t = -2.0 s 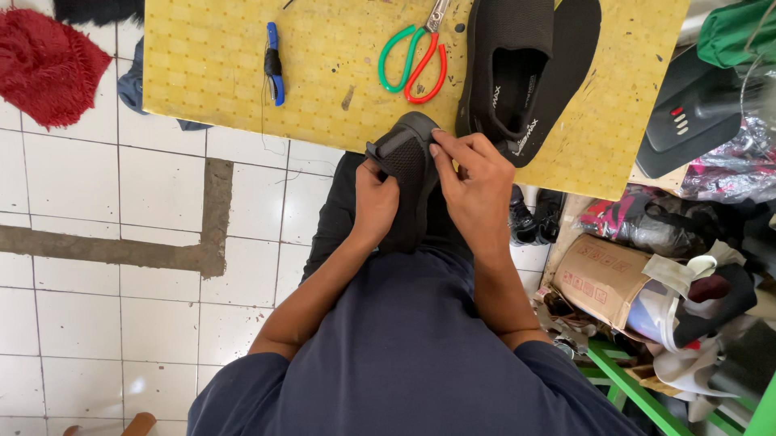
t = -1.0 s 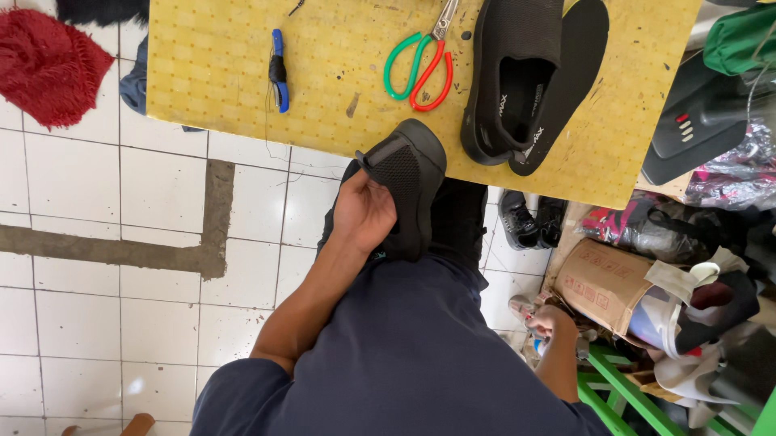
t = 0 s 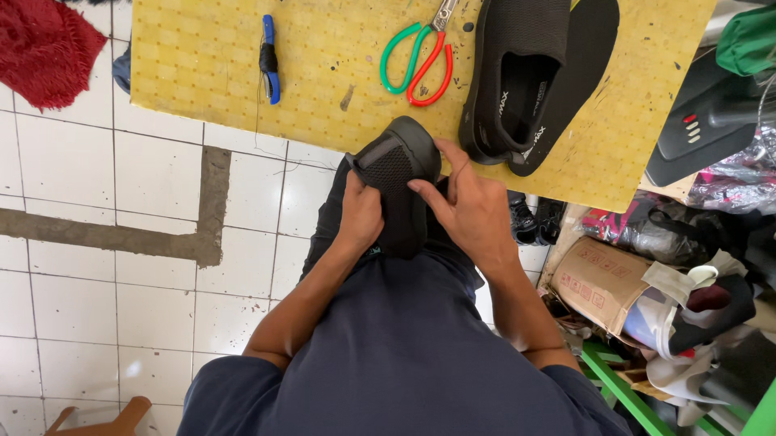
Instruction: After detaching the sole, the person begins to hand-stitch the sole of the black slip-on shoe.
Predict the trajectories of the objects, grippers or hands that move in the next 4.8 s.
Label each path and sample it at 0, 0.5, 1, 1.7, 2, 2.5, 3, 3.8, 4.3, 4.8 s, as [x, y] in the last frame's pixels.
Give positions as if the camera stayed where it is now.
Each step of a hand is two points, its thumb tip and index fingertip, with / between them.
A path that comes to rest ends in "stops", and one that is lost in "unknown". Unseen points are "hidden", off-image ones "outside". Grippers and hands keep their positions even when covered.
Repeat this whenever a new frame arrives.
left hand: [373, 178]/[383, 159] [379, 175]/[384, 154] [377, 170]/[387, 154] [382, 173]/[390, 151] [391, 181]/[394, 160] [385, 187]/[391, 177] [397, 180]/[402, 183] [393, 185]/[398, 183] stops
right hand: [416, 190]/[439, 146] [500, 212]/[491, 230] [466, 210]/[485, 183] [410, 225]/[421, 178] [411, 196]/[424, 184] [410, 192]/[424, 198] [453, 204]/[466, 175] [429, 188]/[418, 177] [426, 185]/[417, 179] [425, 182]/[419, 181]

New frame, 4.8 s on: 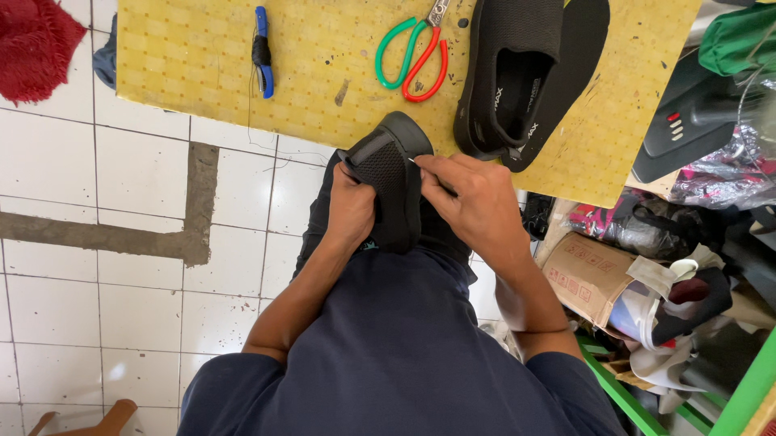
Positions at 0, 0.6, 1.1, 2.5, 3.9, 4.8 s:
left hand: [388, 182]/[393, 174] [384, 189]/[400, 175] [377, 200]/[397, 188] [376, 168]/[397, 162] [370, 174]/[382, 170] [376, 167]/[397, 157]
right hand: [424, 175]/[418, 173] [419, 162]/[429, 176] [422, 169]/[432, 180] [435, 176]/[423, 179] [427, 187]/[412, 175] [417, 174]/[411, 179]

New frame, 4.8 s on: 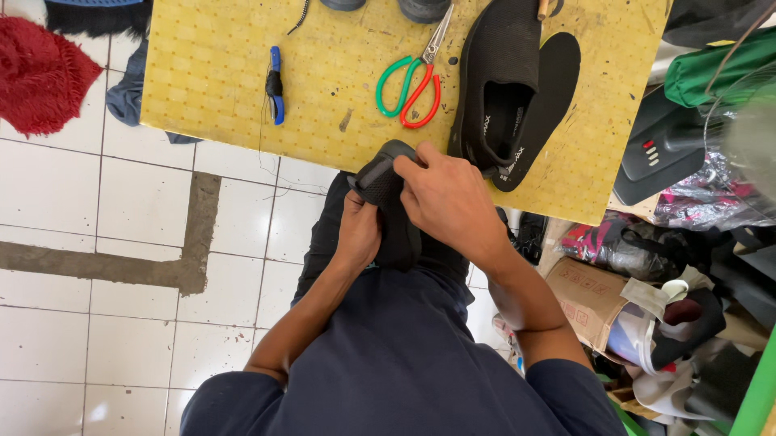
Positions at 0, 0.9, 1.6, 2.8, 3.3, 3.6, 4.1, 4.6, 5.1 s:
left hand: [380, 184]/[398, 175] [371, 190]/[381, 173] [361, 199]/[367, 179] [384, 195]/[396, 186] [384, 203]/[389, 214] [397, 207]/[405, 200] [389, 206]/[389, 214] [368, 210]/[379, 177] [369, 190]/[376, 173]
right hand: [418, 187]/[413, 191] [416, 190]/[416, 191] [414, 194]/[417, 196] [414, 194]/[415, 200] [413, 191]/[418, 206] [415, 194]/[418, 203] [446, 189]/[439, 198] [433, 193]/[423, 196] [432, 235]/[422, 227]

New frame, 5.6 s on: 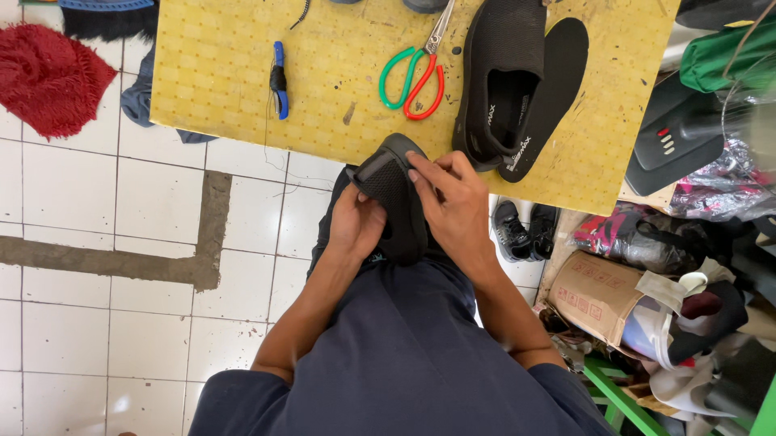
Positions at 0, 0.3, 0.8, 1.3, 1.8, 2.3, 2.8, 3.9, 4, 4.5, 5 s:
black slip-on shoe: [394, 194] [395, 193] [395, 193] [374, 187] [376, 179] stops
left hand: [365, 182]/[358, 206] [363, 183]/[356, 200] [360, 180]/[366, 183] [341, 183]/[348, 171] [367, 178]/[367, 161] [350, 180]/[351, 169] [337, 167]/[346, 158] [365, 170]/[359, 160] [365, 171]/[356, 162] [367, 171]/[361, 165] [368, 170]/[364, 164]
right hand: [416, 176]/[411, 163] [420, 172]/[417, 175] [433, 216]/[431, 226] [499, 277]/[517, 289] [471, 232]/[465, 222] [400, 223]/[412, 234] [379, 185]/[391, 160] [374, 183]/[414, 197] [374, 183]/[413, 197] [411, 189]/[407, 161] [407, 188]/[395, 173]

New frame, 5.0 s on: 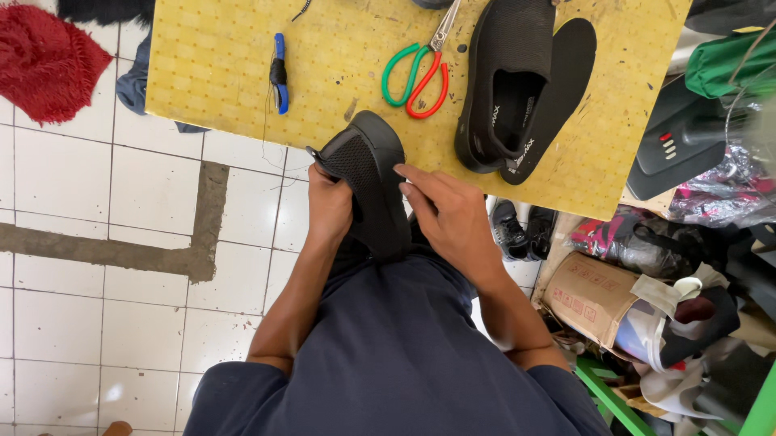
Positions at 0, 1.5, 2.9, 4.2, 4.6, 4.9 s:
left hand: [367, 169]/[364, 163] [369, 172]/[366, 166] [352, 178]/[351, 166] [342, 185]/[343, 171] [380, 183]/[382, 169] [374, 184]/[373, 165]
right hand: [407, 191]/[395, 176] [400, 167]/[387, 165] [400, 169]/[399, 176] [407, 165]/[407, 173] [406, 165]/[407, 172] [395, 163]/[402, 176]

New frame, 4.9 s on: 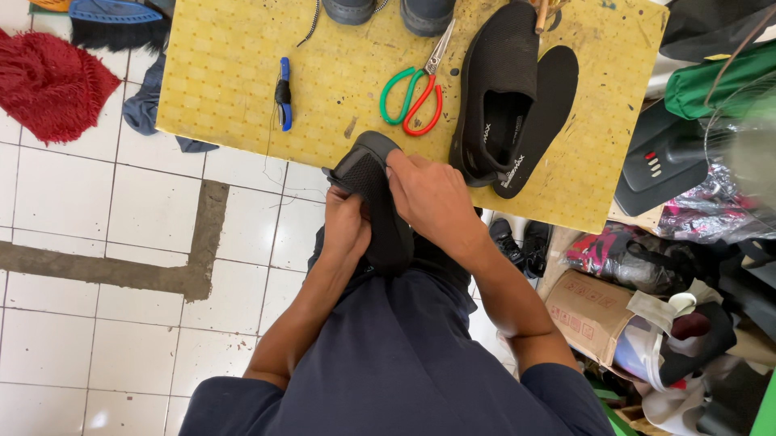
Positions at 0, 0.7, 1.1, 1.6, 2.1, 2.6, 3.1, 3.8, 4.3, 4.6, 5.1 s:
left hand: [372, 198]/[372, 179] [371, 193]/[366, 183] [331, 177]/[341, 182] [343, 177]/[352, 187] [363, 174]/[369, 167] [362, 173]/[367, 165] [361, 177]/[365, 176] [364, 181]/[364, 185] [356, 179]/[357, 179] [352, 187]/[354, 189] [374, 191]/[377, 174]
right hand: [393, 174]/[399, 186] [397, 175]/[394, 186] [431, 168]/[423, 172] [389, 175]/[386, 169] [419, 155]/[414, 166] [410, 162]/[411, 166] [433, 158]/[434, 164] [422, 166]/[418, 154] [439, 209]/[437, 236] [492, 283]/[507, 294] [459, 230]/[451, 214]

